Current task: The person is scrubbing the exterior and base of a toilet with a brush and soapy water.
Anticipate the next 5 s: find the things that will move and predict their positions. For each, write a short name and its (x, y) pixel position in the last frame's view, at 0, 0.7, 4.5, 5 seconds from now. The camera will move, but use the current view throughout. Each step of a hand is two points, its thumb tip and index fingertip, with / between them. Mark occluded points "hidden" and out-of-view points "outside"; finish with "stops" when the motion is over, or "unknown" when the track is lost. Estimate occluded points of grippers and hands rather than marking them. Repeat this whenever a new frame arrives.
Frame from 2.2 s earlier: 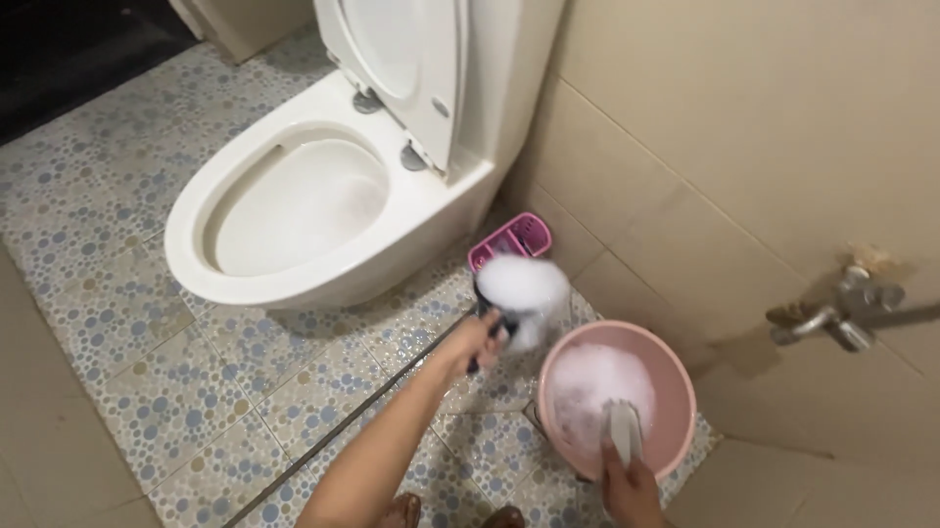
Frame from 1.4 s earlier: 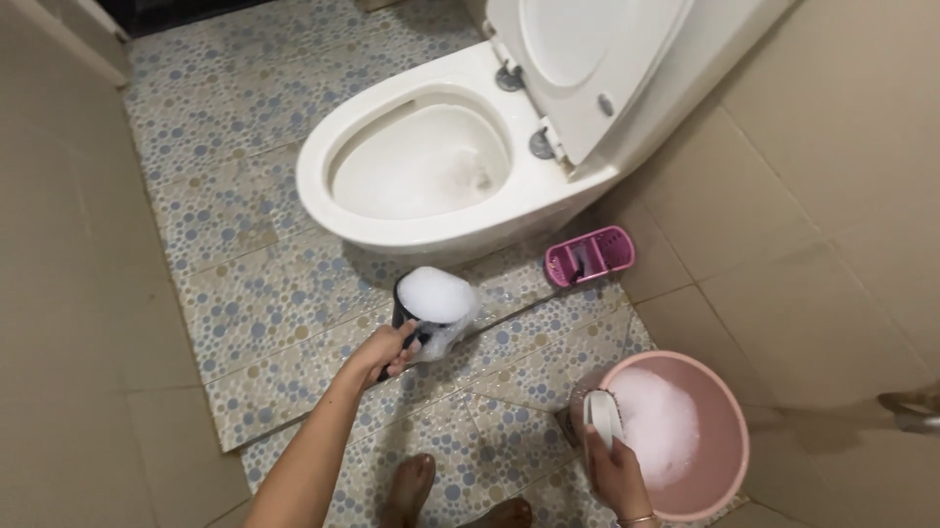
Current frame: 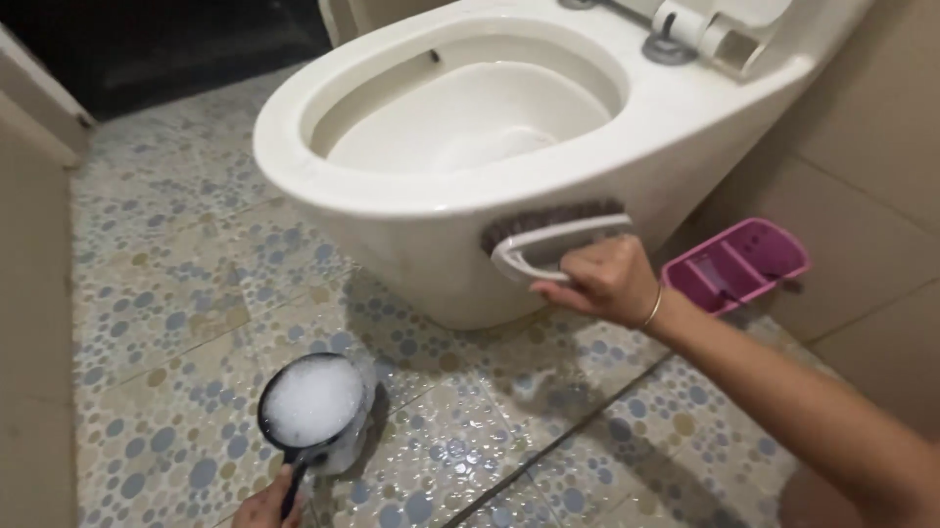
black plastic water dipper: (316, 406) (308, 435) stops
white scrub brush with dark bristles: (558, 238) (524, 227) (604, 252) (679, 199)
left hand: (303, 491)/(292, 459) (372, 307)/(368, 298) unknown
right hand: (540, 284)/(578, 286) (553, 243)/(536, 243) (636, 228)/(626, 250) (702, 179)/(692, 205)

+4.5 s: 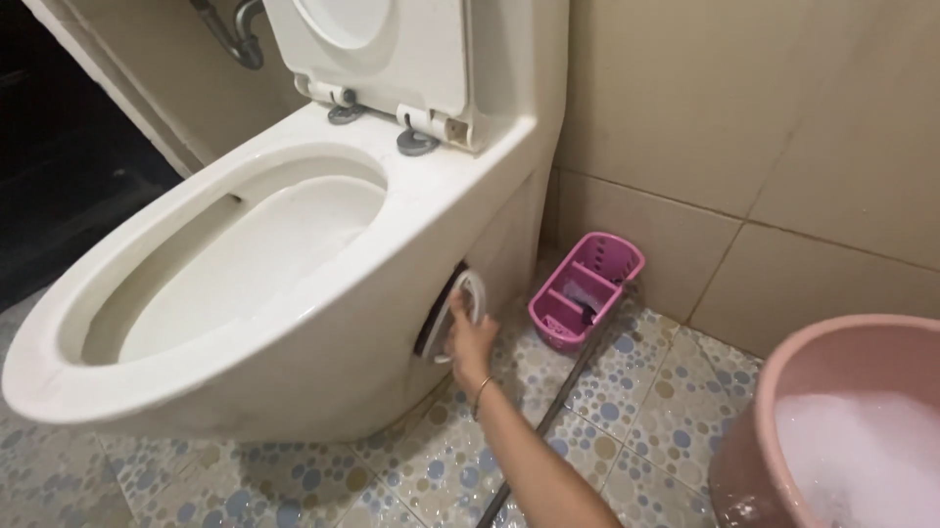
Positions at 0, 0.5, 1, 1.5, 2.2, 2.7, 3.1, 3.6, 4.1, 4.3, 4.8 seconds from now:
black plastic water dipper: outside outside outside outside (419, 518) outside outside outside outside outside outside
white scrub brush with dark bristles: (448, 312) (495, 239) (506, 264) (476, 380) (544, 355) (423, 279) (485, 211) (484, 212) (435, 243) (359, 296) (412, 288)
right hand: (465, 281)/(468, 302) (504, 217)/(509, 240) (515, 243)/(521, 266) (478, 354)/(484, 365) (537, 322)/(547, 333) (437, 280)/(435, 286) (470, 199)/(480, 207) (470, 190)/(478, 210) (410, 249)/(424, 257) (343, 304)/(360, 297) (387, 298)/(407, 307)

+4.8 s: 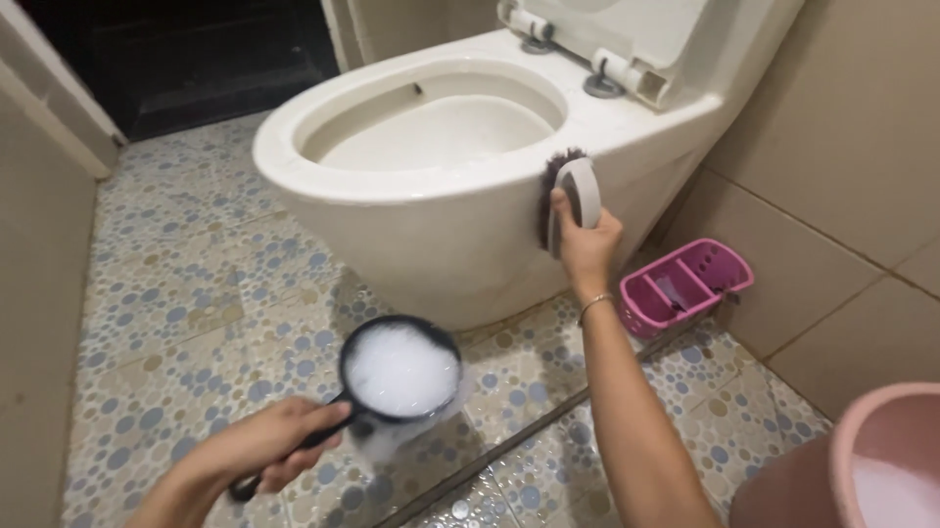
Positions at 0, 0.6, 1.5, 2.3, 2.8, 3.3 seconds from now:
black plastic water dipper: (401, 374) (329, 352) (293, 370) (403, 417) (494, 319) (301, 384)
white scrub brush with dark bristles: (570, 198) (505, 195) (460, 250) (587, 277) (641, 294) (490, 253)
left hand: (343, 407)/(323, 447) (253, 385)/(221, 427) (218, 414)/(192, 454) (354, 423)/(334, 459) (450, 328)/(452, 356) (264, 403)/(267, 432)
right hand: (550, 196)/(554, 215) (484, 198)/(490, 204) (449, 263)/(466, 265) (580, 264)/(584, 286) (642, 270)/(640, 290) (481, 256)/(489, 271)

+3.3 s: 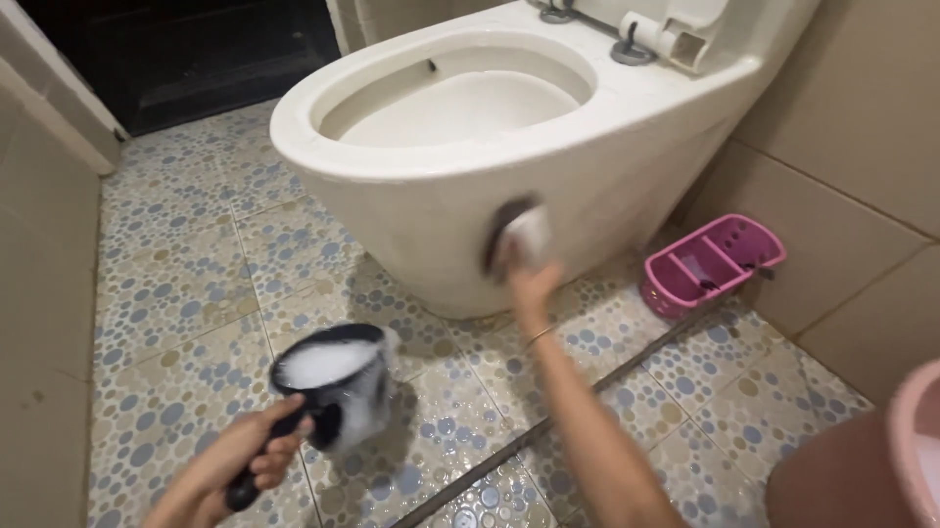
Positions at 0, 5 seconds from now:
white scrub brush with dark bristles: (515, 238) (608, 273)
right hand: (507, 241)/(515, 257) (646, 258)/(620, 269)

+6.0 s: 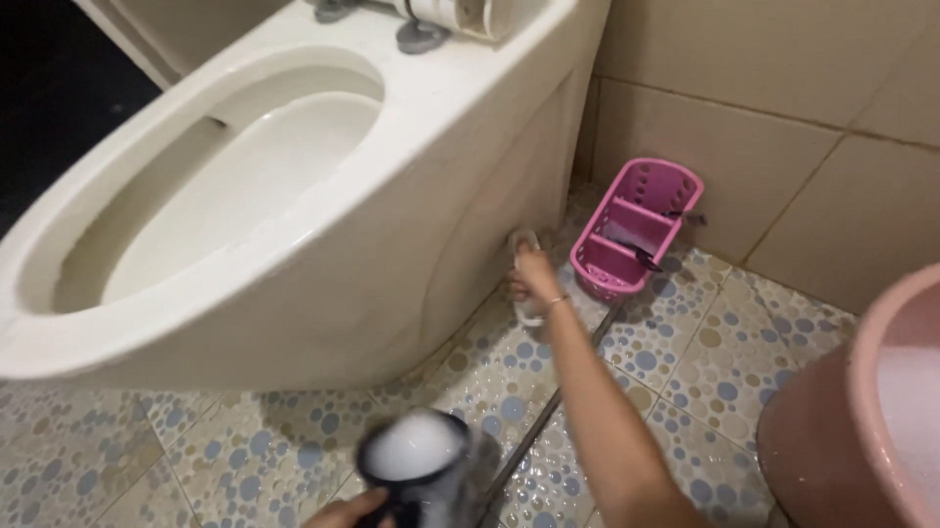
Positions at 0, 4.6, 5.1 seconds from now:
black plastic water dipper: (419, 462) (294, 487) (290, 479)
white scrub brush with dark bristles: (524, 270) (421, 365) (406, 373)
left hand: (381, 488)/(381, 515) outside outside
right hand: (524, 234)/(515, 264) (451, 342)/(435, 348) (435, 343)/(413, 342)

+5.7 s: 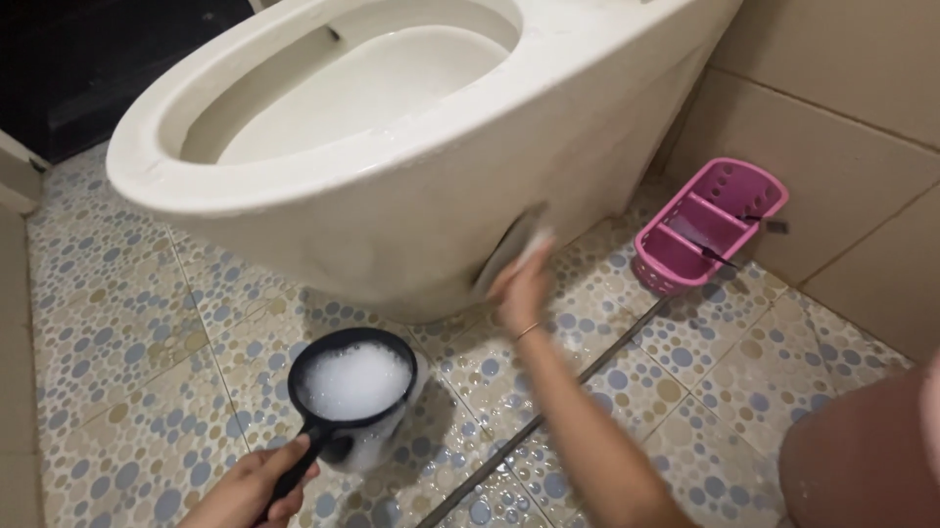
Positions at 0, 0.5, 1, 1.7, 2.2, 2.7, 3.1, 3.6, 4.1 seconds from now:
black plastic water dipper: (354, 387) (322, 407) (329, 396) (293, 413) (276, 469) (306, 390) (259, 477) (208, 444) (233, 424)
white scrub brush with dark bristles: (513, 252) (500, 261) (507, 252) (433, 326) (505, 351) (523, 322) (472, 203) (474, 321) (408, 338)
left hand: (306, 438)/(311, 478) (265, 470)/(274, 511) (270, 452)/(279, 492) (228, 472)/(234, 514) (247, 468)/(234, 510) (261, 394)/(269, 427) (200, 516)/outside (151, 490)/(182, 515) (182, 470)/(204, 494)
right hand: (549, 242)/(513, 276) (546, 249)/(517, 283) (551, 247)/(514, 277) (470, 315)/(445, 322) (521, 308)/(517, 311) (563, 283)/(533, 299) (541, 208)/(506, 260) (463, 345)/(478, 345) (369, 347)/(391, 358)

